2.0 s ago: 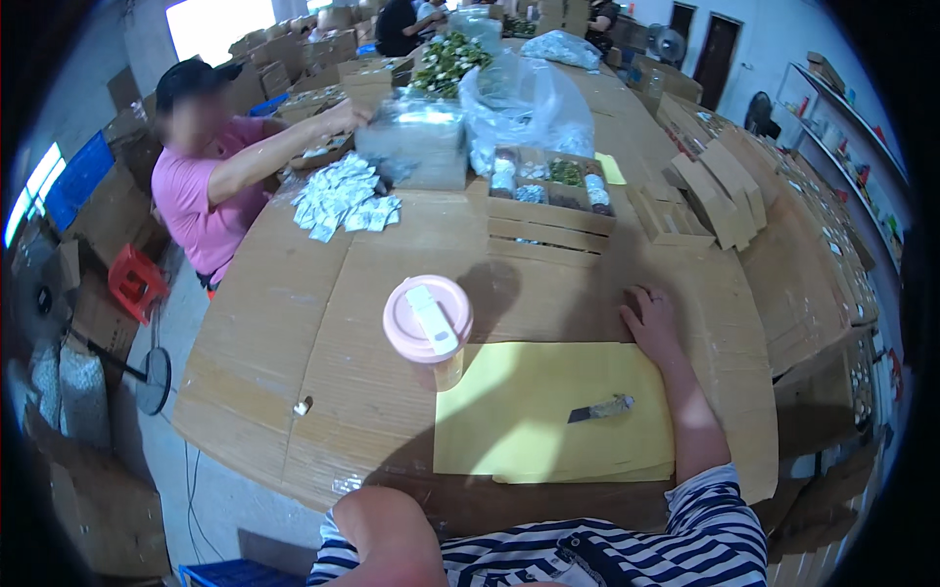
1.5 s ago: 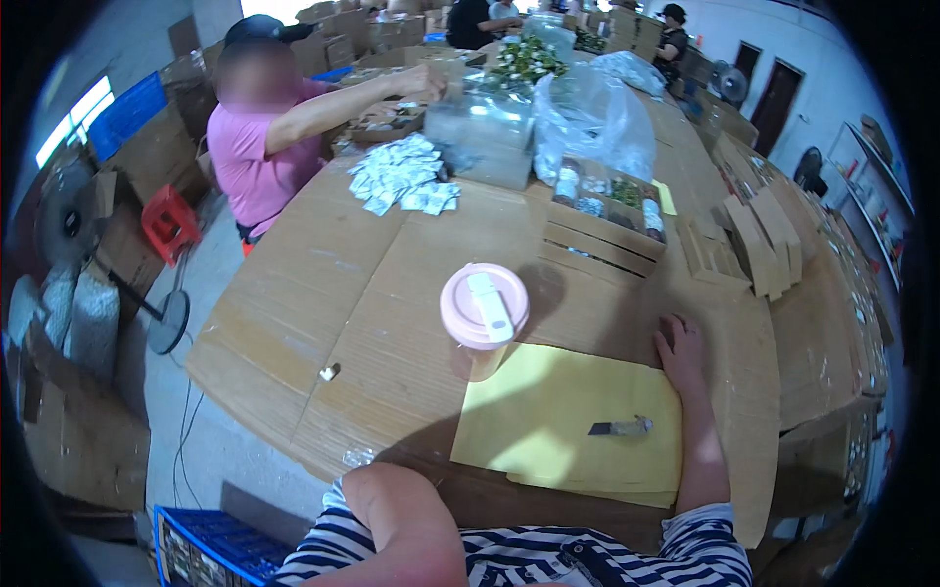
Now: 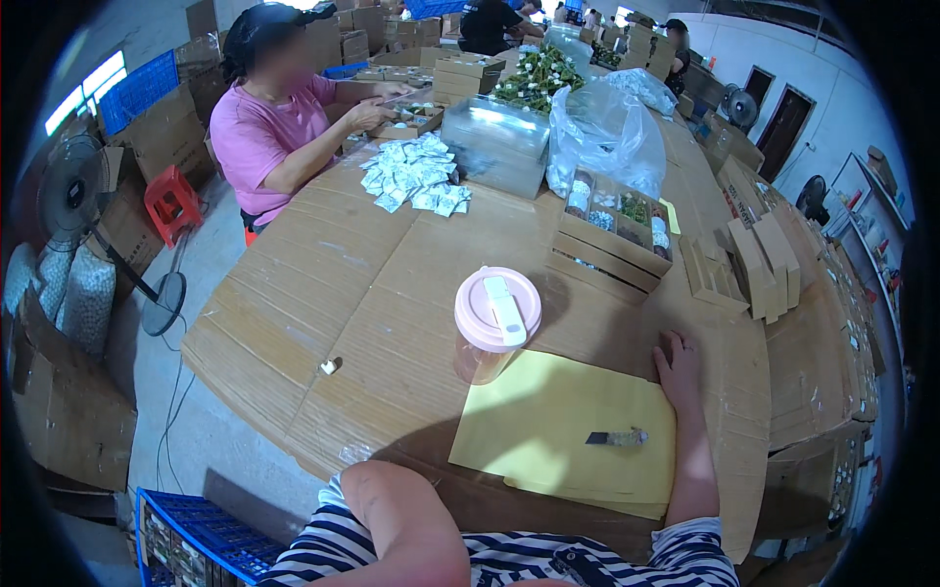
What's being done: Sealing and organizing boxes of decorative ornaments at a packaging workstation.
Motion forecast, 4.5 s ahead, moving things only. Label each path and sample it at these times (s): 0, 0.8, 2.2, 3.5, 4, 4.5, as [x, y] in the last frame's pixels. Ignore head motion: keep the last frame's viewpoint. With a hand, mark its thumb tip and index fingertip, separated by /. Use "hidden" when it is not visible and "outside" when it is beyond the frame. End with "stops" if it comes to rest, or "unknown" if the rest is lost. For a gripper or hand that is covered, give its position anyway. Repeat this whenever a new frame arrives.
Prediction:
right hand: [657, 352]/[664, 336] [655, 352]/[663, 334] [655, 351]/[664, 335] [655, 353]/[663, 335] [661, 349]/[665, 335] [550, 377]/[543, 337]

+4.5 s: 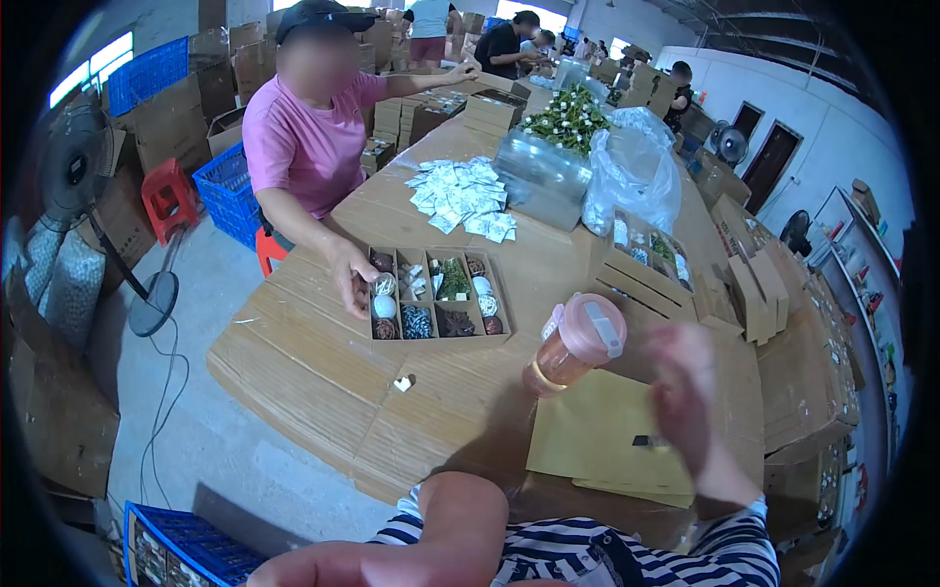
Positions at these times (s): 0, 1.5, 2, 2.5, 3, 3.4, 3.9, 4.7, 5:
cardboard ornament box with clear lid: [433, 296] [455, 293] [456, 301] [451, 286] [377, 288] [498, 415] [625, 442] [579, 522] [587, 525]
left hand: outside [402, 264]/[392, 285] [391, 273]/[386, 297] [412, 284]/[412, 261] [234, 350]/[261, 310] [368, 464]/[355, 371] [555, 557]/[586, 523] [533, 566]/[529, 496] [572, 567]/[616, 513]
right hand: [640, 380]/[635, 348] [446, 346]/[452, 299] [441, 362]/[448, 312] [432, 378]/[447, 317] [479, 400]/[545, 283] [622, 444]/[612, 390] [684, 476]/[668, 450] outside/[553, 539] [559, 574]/[547, 549]

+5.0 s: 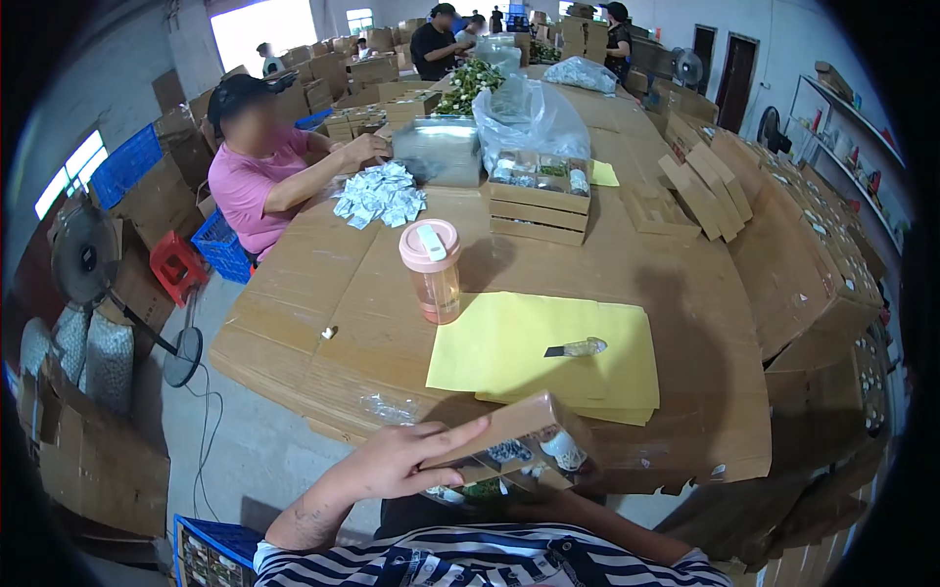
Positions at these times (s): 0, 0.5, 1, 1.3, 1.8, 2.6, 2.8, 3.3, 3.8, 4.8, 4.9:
cardboard ornament box with clear lid: [507, 449] [539, 489] [523, 452] stops
utility blade with taped handle: [576, 349] [576, 349] [569, 360] [566, 359] [565, 346] [580, 360] [574, 359] [573, 370] [568, 373] [563, 373] [560, 374]
yellow sticker backing sheet: [543, 352] [543, 352] [543, 352] [543, 352] [528, 358] [519, 352] [513, 347] [497, 336] [500, 335] [506, 329] [502, 327]
left hand: [464, 482]/[486, 417] [501, 492]/[557, 468] [505, 462]/[545, 438] [537, 377]/[541, 333] [523, 389]/[530, 338] [521, 376]/[522, 327] [511, 373]/[521, 324] [549, 384]/[553, 356] [546, 391]/[548, 371] [543, 388]/[540, 366] [541, 388]/[536, 367]
right hand: [507, 511]/[500, 487] [641, 440]/[620, 443] [590, 350]/[591, 330] [585, 364]/[587, 343] [580, 362]/[581, 339] [588, 347]/[604, 346] [584, 349]/[598, 348] [584, 358]/[598, 357] [578, 364]/[595, 366] [571, 365]/[588, 366] [567, 365]/[584, 367]

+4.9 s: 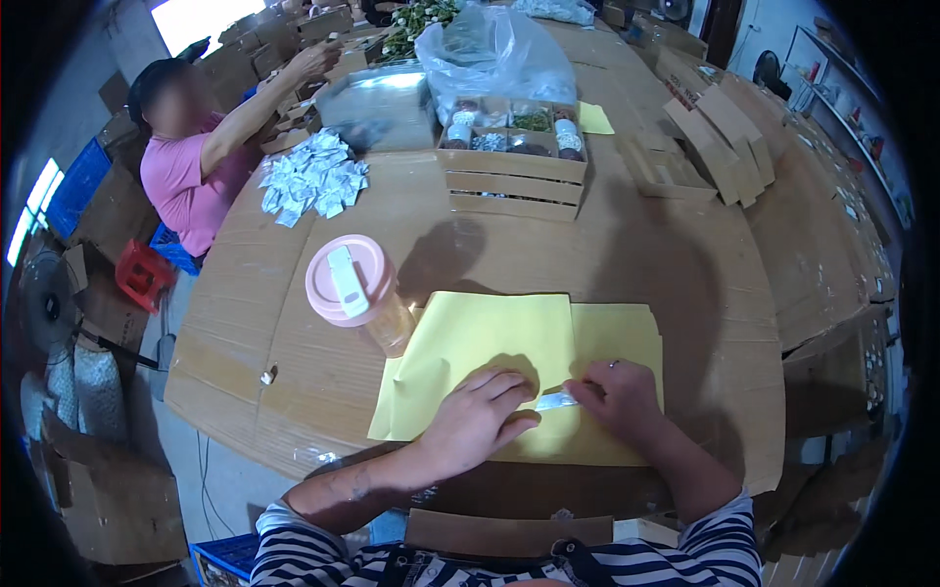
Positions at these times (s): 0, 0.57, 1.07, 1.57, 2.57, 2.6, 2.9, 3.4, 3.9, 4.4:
utility blade with taped handle: [558, 399] [562, 396] [562, 398] [568, 387] [565, 386] [562, 386] [564, 385] [549, 360] stops
yellow sticker backing sheet: [482, 355] [487, 353] [487, 352] [487, 351] [488, 375] stops
clear round sticker: hidden hidden hidden hidden hidden hidden [538, 321] [499, 293] [511, 305] hidden
left hand: [534, 423]/[528, 397] [536, 420]/[532, 395] [535, 422]/[531, 403] [531, 417]/[529, 408] [526, 399]/[519, 371] [525, 400]/[517, 366] [519, 404]/[516, 336] [509, 379]/[481, 307] [507, 389]/[493, 316] [508, 390]/[506, 326]
right hand: [567, 390]/[588, 389] [571, 388]/[593, 387] [569, 390]/[591, 389] [576, 382]/[596, 379] [576, 379]/[596, 376] [575, 378]/[594, 374] [569, 380]/[590, 377] [551, 365]/[567, 351] [544, 380]/[559, 362] [546, 375]/[564, 362]

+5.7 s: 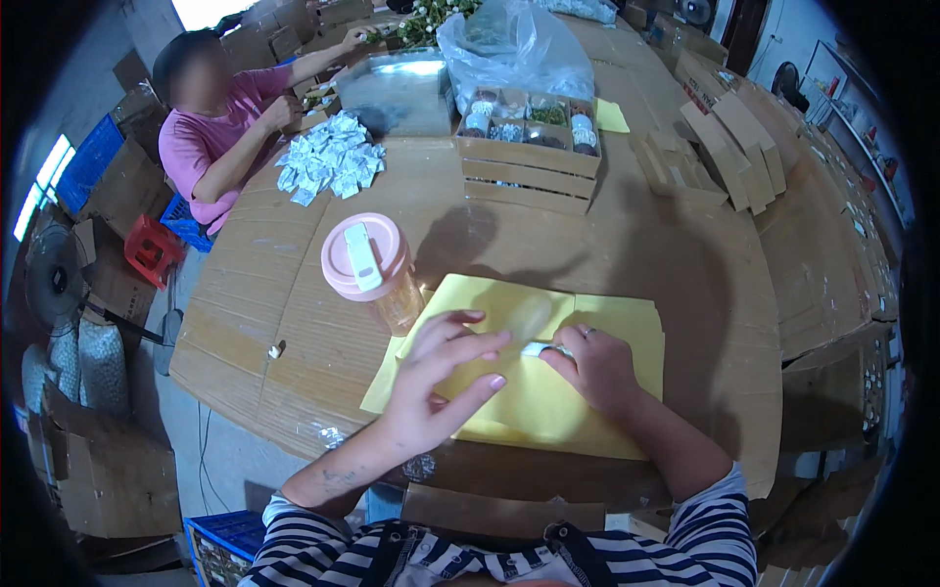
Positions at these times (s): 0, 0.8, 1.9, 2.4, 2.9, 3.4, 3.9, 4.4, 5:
cardboard ornament box with clear lid: [504, 514] [504, 514] [505, 502] [502, 497] [503, 494] [481, 469] [495, 464] [505, 374] [508, 394]
utility blade with taped handle: [545, 349] [543, 342] [547, 450] [570, 446] [542, 456] [523, 462] [552, 450] [658, 332] [644, 329]
clear round sticker: hidden [525, 422] [455, 388] [443, 386] hidden hidden hidden [385, 382] [407, 429]
clear round sticker: [529, 317] hidden [485, 453] [519, 471] [518, 480] hidden hidden hidden hidden
left hand: [498, 385]/[505, 340] [504, 510]/[494, 496] [455, 519]/[464, 453] [453, 516]/[427, 397] [457, 510]/[427, 397] [455, 488]/[417, 391] [382, 430]/[313, 334] [373, 401]/[278, 181] [435, 471]/[379, 249]
right hand: [546, 360]/[563, 349] [542, 350]/[561, 336] [513, 457]/[517, 436] [537, 475]/[551, 474] [522, 482]/[545, 460] [514, 474]/[517, 456] [526, 495]/[540, 438] [609, 389]/[604, 295] [606, 405]/[598, 296]

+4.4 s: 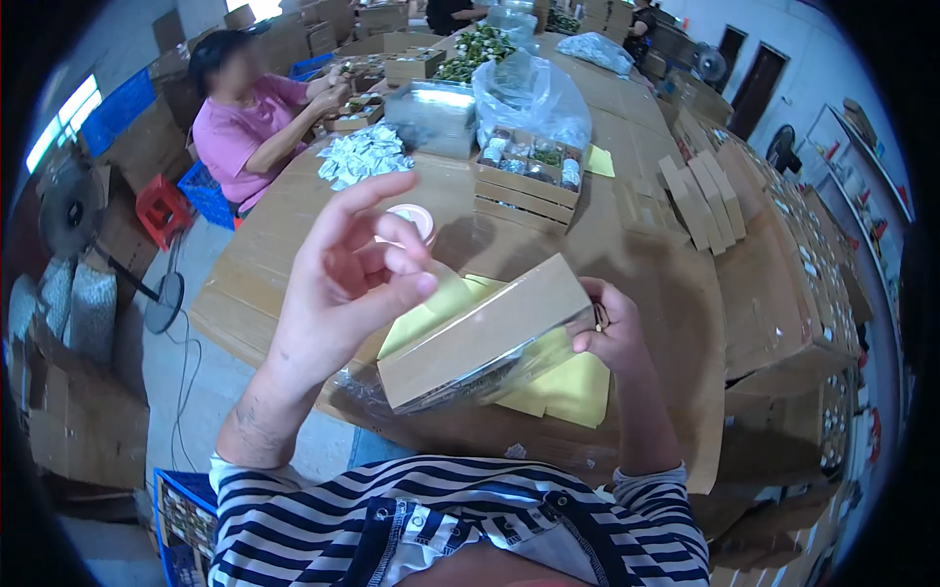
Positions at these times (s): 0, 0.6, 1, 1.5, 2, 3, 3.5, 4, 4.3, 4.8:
cardboard ornament box with clear lid: [488, 338] [487, 353] [473, 331] [487, 326] [466, 358] [440, 386] [547, 420] [528, 373] [519, 356] [521, 354]
utility blade with taped handle: [599, 316] [588, 311] [580, 312] [577, 330] [574, 350] [632, 358] [654, 361] hidden hidden hidden
clear round sticker: [439, 277] [438, 315] [448, 312] hidden hidden hidden hidden hidden hidden hidden
left hand: [431, 287]/[407, 175] [449, 344]/[441, 220] [444, 335]/[437, 206] [449, 375]/[415, 264] [432, 404]/[433, 335] [376, 415]/[365, 343] [464, 410]/[499, 352] [467, 390]/[490, 329] [471, 382]/[491, 320] [471, 381]/[492, 322]
right hand: [561, 348]/[564, 289] [557, 360]/[560, 289] [545, 354]/[557, 289] [542, 336]/[564, 292] [529, 383]/[551, 319] [592, 388]/[574, 350] [645, 363]/[629, 376] [548, 331]/[533, 336] unknown

